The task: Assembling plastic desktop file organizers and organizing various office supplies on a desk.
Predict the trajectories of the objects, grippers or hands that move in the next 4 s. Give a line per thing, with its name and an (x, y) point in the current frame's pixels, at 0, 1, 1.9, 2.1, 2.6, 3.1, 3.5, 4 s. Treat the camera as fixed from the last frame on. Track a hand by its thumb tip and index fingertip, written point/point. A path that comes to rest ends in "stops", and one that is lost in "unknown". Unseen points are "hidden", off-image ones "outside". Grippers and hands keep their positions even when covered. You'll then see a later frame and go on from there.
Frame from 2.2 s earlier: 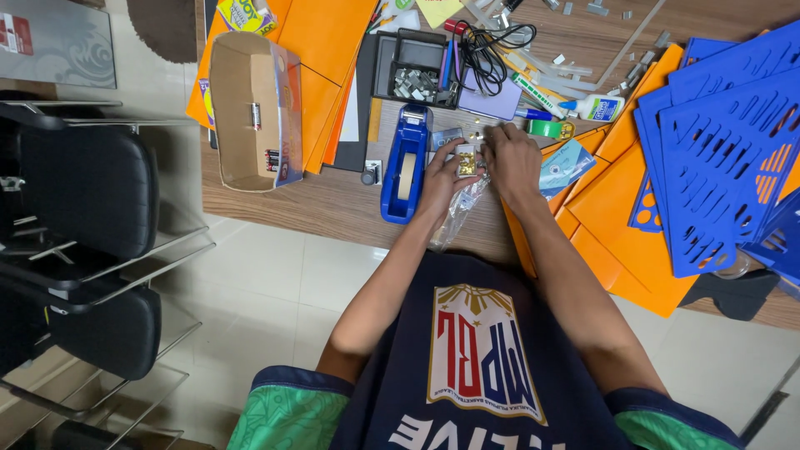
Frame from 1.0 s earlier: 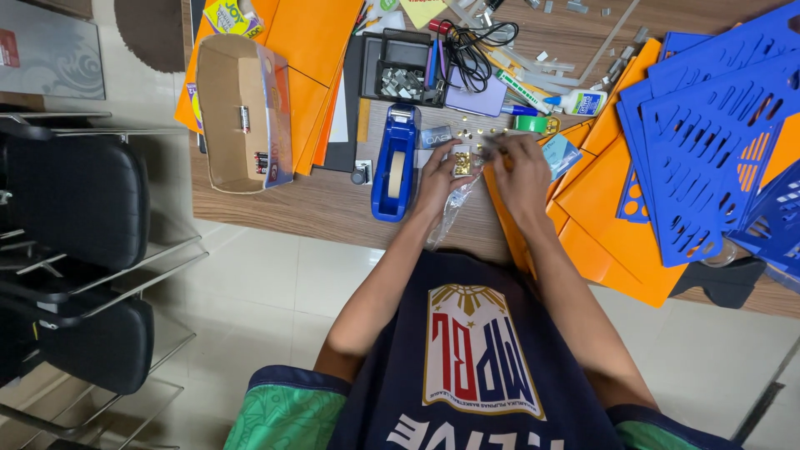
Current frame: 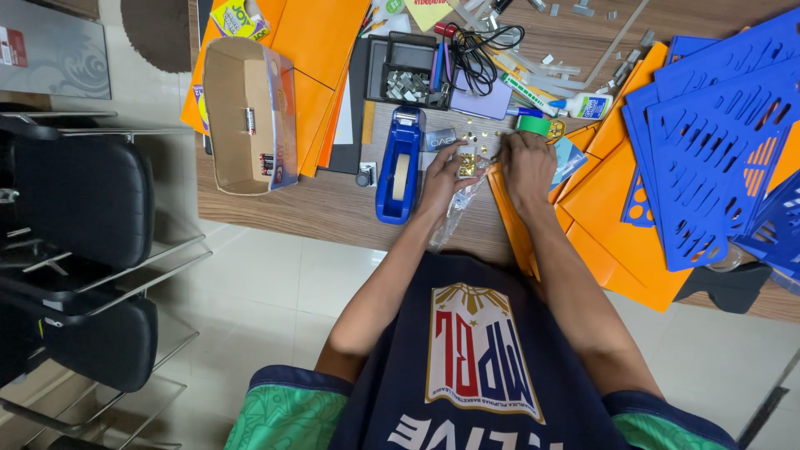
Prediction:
right hand: (505, 146)/(509, 142) (478, 174)/(472, 161) (508, 163)/(515, 144) (505, 164)/(510, 148) (492, 161)/(499, 147) (500, 159)/(504, 153) (496, 159)/(502, 153) (505, 153)/(507, 147)

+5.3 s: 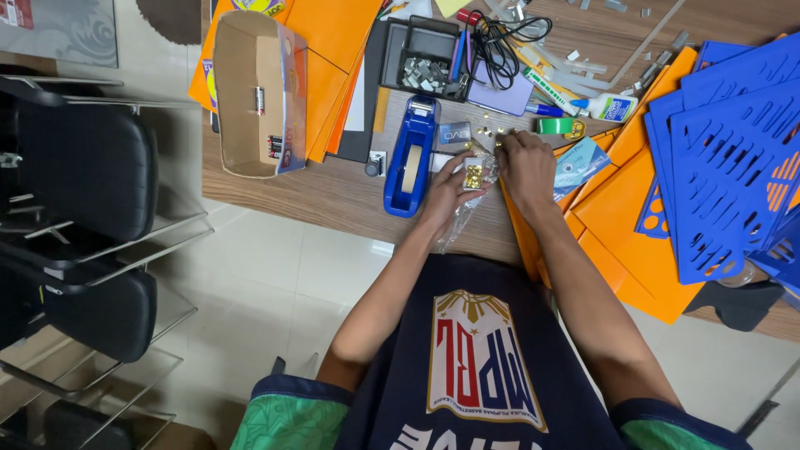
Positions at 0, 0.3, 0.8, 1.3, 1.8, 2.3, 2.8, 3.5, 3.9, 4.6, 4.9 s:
small box of gold thumbtacks: (472, 175) (470, 183) (469, 179) (480, 172) (492, 169) (492, 167) (494, 164) (484, 163) (485, 164) (478, 158) (471, 158)
left hand: (461, 168)/(474, 152) (458, 177)/(472, 161) (457, 174)/(471, 158) (472, 162)/(484, 149) (483, 158)/(496, 145) (486, 157)/(497, 145) (481, 154)/(498, 143) (474, 157)/(489, 145) (474, 156)/(488, 144) (465, 151)/(481, 137) (459, 150)/(473, 138)
right hand: (499, 150)/(503, 142) (498, 147)/(502, 145) (488, 173)/(490, 168) (522, 162)/(531, 150) (528, 152)/(537, 139) (528, 152)/(531, 146) (501, 174)/(502, 166) (510, 160)/(511, 145) (513, 156)/(516, 151) (508, 149)/(506, 135) (487, 138)/(487, 124)

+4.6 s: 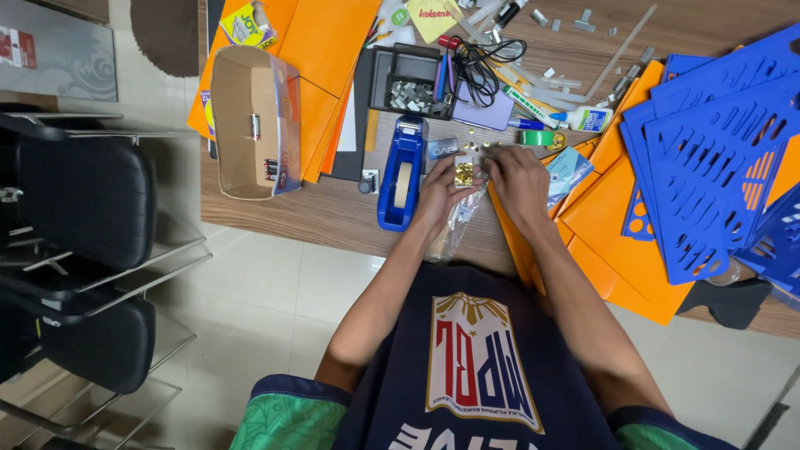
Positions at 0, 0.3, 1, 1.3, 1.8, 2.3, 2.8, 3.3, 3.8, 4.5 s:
right hand: (491, 164)/(489, 151) (471, 154)/(471, 141) (471, 151)/(472, 145) (477, 150)/(481, 147) (466, 176)/(461, 166) (470, 147)/(472, 135) (471, 142)/(475, 139) (484, 146)/(486, 142) (478, 150)/(479, 145) (468, 152)/(472, 145)

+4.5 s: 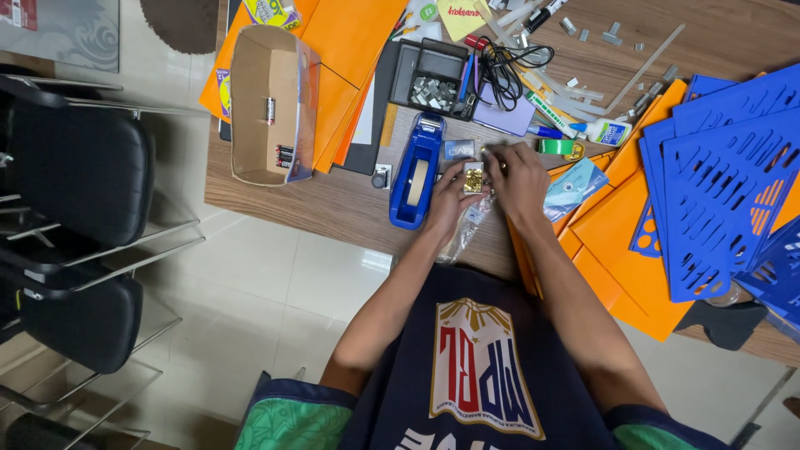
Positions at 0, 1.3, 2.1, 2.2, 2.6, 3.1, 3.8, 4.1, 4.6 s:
small box of gold thumbtacks: (472, 179) (480, 173) (480, 174) (479, 174) (480, 175) (479, 176) (489, 175) stops
left hand: (461, 173)/(475, 161) (469, 167)/(483, 155) (470, 170)/(482, 157) (469, 170)/(481, 156) (469, 169)/(484, 158) (469, 170)/(482, 158) (478, 167)/(493, 155) stops
right hand: (490, 157)/(494, 150) (515, 173)/(520, 165) (494, 183)/(497, 178) (491, 184)/(492, 177) (503, 156)/(509, 152) (507, 155)/(511, 155) (526, 163)/(532, 155) (520, 157)/(525, 155) (523, 155)/(529, 148)

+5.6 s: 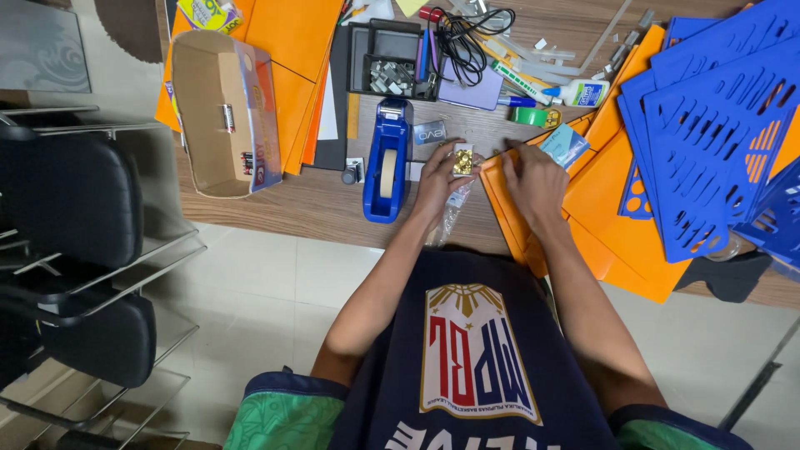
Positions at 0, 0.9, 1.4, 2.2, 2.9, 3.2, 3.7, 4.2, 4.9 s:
small box of gold thumbtacks: (462, 160) (465, 158) (466, 160) (467, 163) (461, 166) (460, 174) stops
left hand: (450, 155)/(465, 141) (454, 153)/(469, 139) (455, 153)/(469, 140) (455, 157)/(469, 143) (447, 161)/(461, 147) (450, 168)/(463, 154) (451, 173)/(464, 159) (446, 171)/(458, 156) (444, 186)/(454, 167)
right hand: (505, 155)/(512, 143) (514, 162)/(522, 153) (513, 167)/(520, 159) (513, 151)/(517, 150) (496, 157)/(504, 152) (498, 152)/(505, 151) (502, 150)/(509, 151) (461, 182)/(466, 178) (460, 154)/(463, 143)

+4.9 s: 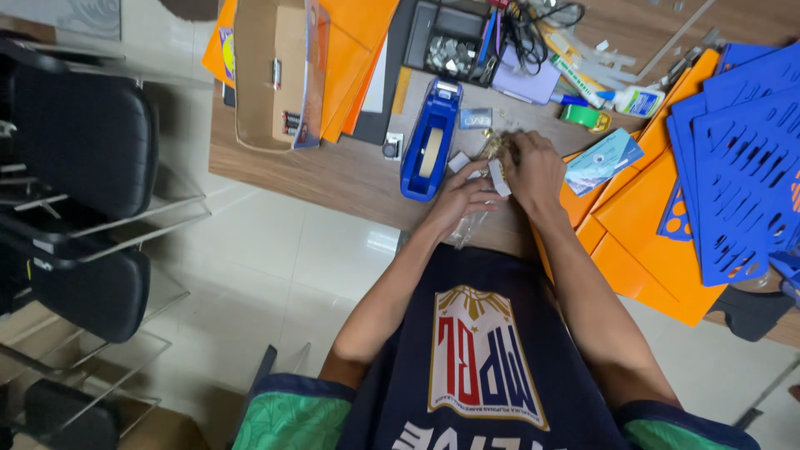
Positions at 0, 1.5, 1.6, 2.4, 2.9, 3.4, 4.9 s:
small box of gold thumbtacks: (498, 176) (505, 164) (511, 154) (544, 134) hidden hidden (541, 139)
clear plastic bag: (469, 224) (469, 224) (469, 224) (469, 224) (492, 190) (496, 187) (485, 205)
left hand: (481, 182)/(492, 163) (497, 167)/(499, 144) (501, 156)/(501, 136) (508, 132)/(514, 110) (487, 142)/(490, 129) (502, 132)/(498, 130) (482, 171)/(488, 155)
right hand: (504, 151)/(509, 140) (538, 146)/(533, 133) (536, 146)/(534, 133) (548, 148)/(554, 138) (510, 140)/(513, 130) (523, 139)/(525, 134) (499, 176)/(503, 155)

